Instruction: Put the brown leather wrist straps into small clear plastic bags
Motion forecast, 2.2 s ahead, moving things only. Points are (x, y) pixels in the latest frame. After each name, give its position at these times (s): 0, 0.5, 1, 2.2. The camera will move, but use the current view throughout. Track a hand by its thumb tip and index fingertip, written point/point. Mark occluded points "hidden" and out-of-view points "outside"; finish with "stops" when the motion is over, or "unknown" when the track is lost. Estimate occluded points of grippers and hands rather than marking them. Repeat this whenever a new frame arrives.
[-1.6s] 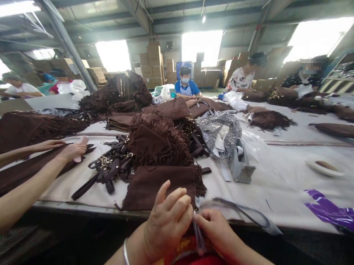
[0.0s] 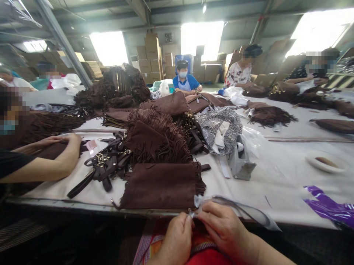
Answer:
brown zipper tassel in a small clear plastic bag: (191, 215) (193, 212) (194, 209) (194, 234)

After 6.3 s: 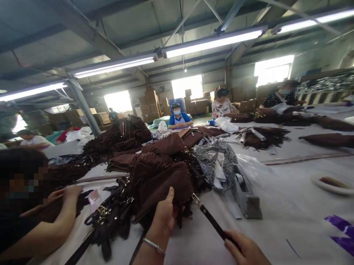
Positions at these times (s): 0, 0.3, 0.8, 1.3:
brown fringed pouch: (165, 190) (171, 198) (171, 207) (169, 191)
brown leather wrist strap: (215, 224) (218, 218) (222, 227) (207, 236)
left hand: (175, 188)/(178, 191) (183, 193)/(187, 197) (186, 211)/(182, 210) (168, 194)/(165, 192)
right hand: (225, 242)/(222, 233) (196, 222)/(195, 210) (193, 220)/(190, 218) (211, 236)/(209, 227)

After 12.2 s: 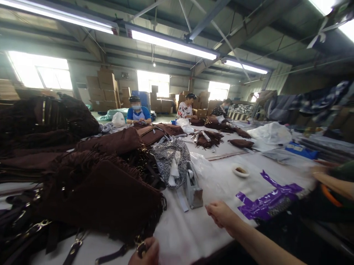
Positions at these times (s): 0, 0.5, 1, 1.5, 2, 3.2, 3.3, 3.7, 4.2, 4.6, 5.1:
brown leather wrist strap: hidden hidden (144, 245) outside outside outside outside outside outside outside outside
small clear plastic bag: hidden hidden (170, 263) outside outside outside outside outside outside outside outside
right hand: (205, 205)/(211, 212) (234, 233)/(240, 248) outside (165, 248)/(173, 264) outside unknown

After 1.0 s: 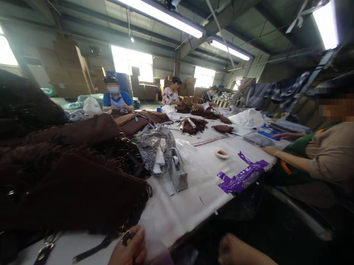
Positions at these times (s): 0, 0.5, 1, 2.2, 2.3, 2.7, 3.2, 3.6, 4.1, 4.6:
brown fringed pouch: (88, 195) (88, 195) (88, 195) (88, 195) (88, 195) (88, 195) (88, 195) (88, 195) (88, 195) (100, 227)
brown leather wrist strap: (127, 238) outside outside outside outside outside outside outside outside outside
small clear plastic bag: (156, 249) outside outside outside outside outside outside outside outside outside
left hand: (146, 227)/(142, 235) (140, 242)/(138, 248) outside (117, 242)/(131, 247) (122, 241)/(126, 243) (132, 234)/(143, 233) (127, 245)/(136, 245) (133, 242)/(136, 250) (141, 248)/(140, 264) (141, 252)/outside
right hand: (220, 257)/(224, 257) (150, 237)/(159, 249) (159, 263)/outside unknown

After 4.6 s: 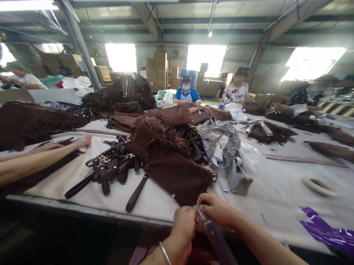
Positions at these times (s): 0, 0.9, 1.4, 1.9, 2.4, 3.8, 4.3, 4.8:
brown fringed pouch: (180, 175) (180, 173) (180, 173) (180, 173) (180, 173) (180, 173) (186, 163) (194, 150)
brown leather wrist strap: (216, 239) (214, 232) (219, 237) (216, 244) (222, 232) (192, 232) (188, 229) (185, 225)
small clear plastic bag: (216, 239) (213, 230) (217, 234) (214, 240) (221, 229) (194, 227) (190, 223) (187, 219)
left hand: (198, 209)/(198, 219) (199, 200)/(201, 205) (196, 198)/(196, 209) (203, 205)/(201, 207) (198, 191)/(196, 200) (206, 216)/(204, 226) unknown
right hand: (203, 210)/(198, 210) (211, 232)/(218, 251) (208, 219)/(213, 236) (211, 240)/(218, 259) (211, 201)/(211, 212) (204, 207)/(198, 213) unknown

